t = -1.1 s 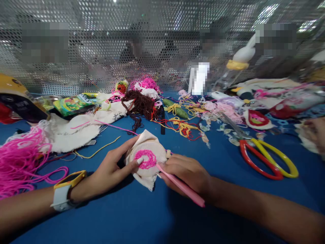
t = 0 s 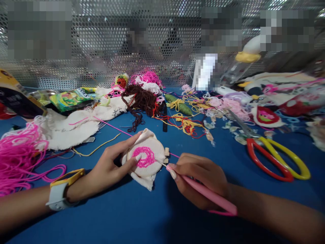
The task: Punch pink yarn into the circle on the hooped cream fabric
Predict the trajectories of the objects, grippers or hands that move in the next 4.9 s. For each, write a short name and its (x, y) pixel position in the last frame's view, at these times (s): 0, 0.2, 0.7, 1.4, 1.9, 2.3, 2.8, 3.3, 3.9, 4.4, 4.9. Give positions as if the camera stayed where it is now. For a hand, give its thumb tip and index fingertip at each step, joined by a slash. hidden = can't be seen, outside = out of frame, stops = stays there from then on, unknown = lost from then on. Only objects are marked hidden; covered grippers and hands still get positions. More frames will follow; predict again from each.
pink punch needle: (200, 189) (187, 184) (202, 191) (204, 192) (187, 185) (206, 193) (195, 186) (193, 185) (209, 191) (195, 184) (210, 193)
left hand: (138, 159)/(141, 133) (137, 160)/(146, 139) (136, 161)/(145, 140) (136, 161)/(139, 135) (136, 160)/(141, 137) stops
right hand: (177, 172)/(173, 177) (169, 172)/(162, 170) (178, 173)/(177, 179) (180, 175)/(174, 178) (169, 173)/(161, 172) (180, 174)/(176, 179) (174, 173)/(168, 174) (174, 172)/(168, 173) (181, 173)/(174, 175) (175, 168)/(168, 169) (182, 172)/(175, 174)

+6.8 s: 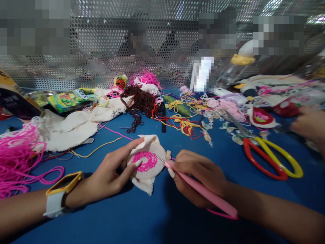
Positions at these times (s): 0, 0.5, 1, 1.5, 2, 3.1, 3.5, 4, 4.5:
embroidery hoop with cream fabric: (146, 161) (145, 161) (145, 161) (148, 166) (138, 178) (146, 158) (148, 158) (148, 153) (150, 153)
pink punch needle: (199, 188) (191, 185) (191, 183) (192, 188) (186, 207) (189, 184) (186, 187) (182, 187) (193, 193)
left hand: (135, 163)/(142, 139) (136, 163)/(141, 139) (136, 164)/(141, 139) (136, 169)/(144, 144) (133, 178)/(155, 148) (139, 161)/(134, 138) (135, 160)/(133, 139) (138, 160)/(139, 134) (136, 164)/(138, 134)
right hand: (176, 171)/(167, 169) (170, 172)/(162, 168) (170, 176)/(161, 165) (167, 173)/(164, 169) (165, 185)/(171, 189) (171, 172)/(171, 174) (167, 176)/(165, 169) (166, 179)/(159, 173) (175, 177)/(166, 178)

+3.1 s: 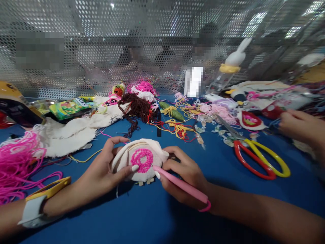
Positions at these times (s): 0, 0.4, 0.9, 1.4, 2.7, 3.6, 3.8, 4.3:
embroidery hoop with cream fabric: (141, 161) (142, 160) (143, 156) (144, 156) (144, 156) (145, 156) (145, 154) (146, 158)
pink punch needle: (180, 184) (176, 186) (174, 187) (182, 191) (190, 194) (173, 191) (171, 186) (174, 190)
left hand: (134, 164)/(129, 142) (130, 163)/(129, 143) (134, 163)/(135, 138) (132, 167)/(134, 139) (132, 166)/(133, 137) (135, 166)/(129, 140) (136, 160)/(134, 143) (139, 173)/(142, 165)
right hand: (163, 173)/(163, 175) (159, 177)/(157, 170) (160, 180)/(152, 175) (166, 178)/(158, 179) (174, 179)/(166, 181) (159, 181)/(152, 176) (158, 177)/(152, 175) (161, 177)/(154, 176)

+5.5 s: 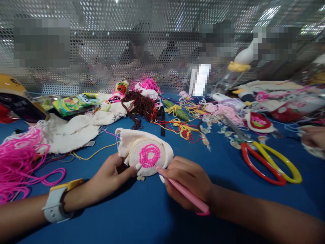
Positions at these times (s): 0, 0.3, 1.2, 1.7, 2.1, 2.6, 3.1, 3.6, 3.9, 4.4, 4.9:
pink punch needle: (183, 190) (185, 190) (195, 195) (178, 184) (200, 196) (179, 186) (200, 197) (202, 200) (197, 196) (184, 188) (204, 197)
left hand: (140, 167)/(139, 167) (141, 166)/(140, 166) (141, 163)/(139, 170) (141, 167)/(139, 174) (141, 166)/(138, 170) (141, 168)/(139, 171) (140, 167)/(139, 169) (141, 167)/(141, 166) (141, 168)/(137, 174) (141, 168)/(139, 171) (140, 167)/(139, 171)
right hand: (167, 178)/(158, 175) (169, 179)/(160, 174) (177, 178)/(169, 179) (167, 178)/(158, 177) (180, 177)/(175, 184) (167, 179)/(157, 176) (181, 177)/(175, 186) (181, 178)/(175, 185) (178, 177)/(172, 182) (170, 177)/(161, 177) (183, 178)/(180, 188)

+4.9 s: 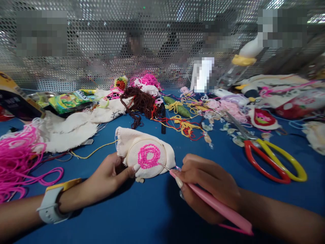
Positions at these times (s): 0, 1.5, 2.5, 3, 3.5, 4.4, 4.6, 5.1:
pink punch needle: (209, 199) (185, 189) (180, 187) (191, 191) (195, 193) (200, 196) stops
left hand: (141, 166)/(139, 170) (142, 168)/(140, 173) (138, 160)/(137, 152) (137, 158)/(135, 158) stops
right hand: (186, 178)/(183, 189) (170, 176)/(168, 180) (165, 179)/(158, 173) (173, 178)/(167, 180) (176, 178)/(174, 183) (181, 178)/(178, 188) (178, 177)/(176, 186) (178, 177)/(173, 185)

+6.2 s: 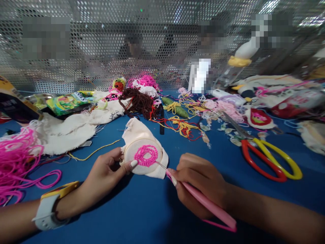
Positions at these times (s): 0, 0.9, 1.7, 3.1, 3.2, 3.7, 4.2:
pink punch needle: (200, 198) (199, 198) (198, 197) (191, 193) (193, 195) (197, 196) (185, 189)
left hand: (137, 162)/(130, 165) (136, 162)/(131, 165) (136, 162)/(132, 165) (136, 161)/(136, 151) (136, 161)/(137, 150) (136, 160)/(136, 151) (134, 161)/(135, 156)
right hand: (177, 176)/(175, 186) (178, 177)/(179, 188) (176, 176)/(177, 187) (173, 177)/(170, 183) (175, 178)/(173, 185) (177, 177)/(175, 187) (169, 175)/(165, 179)

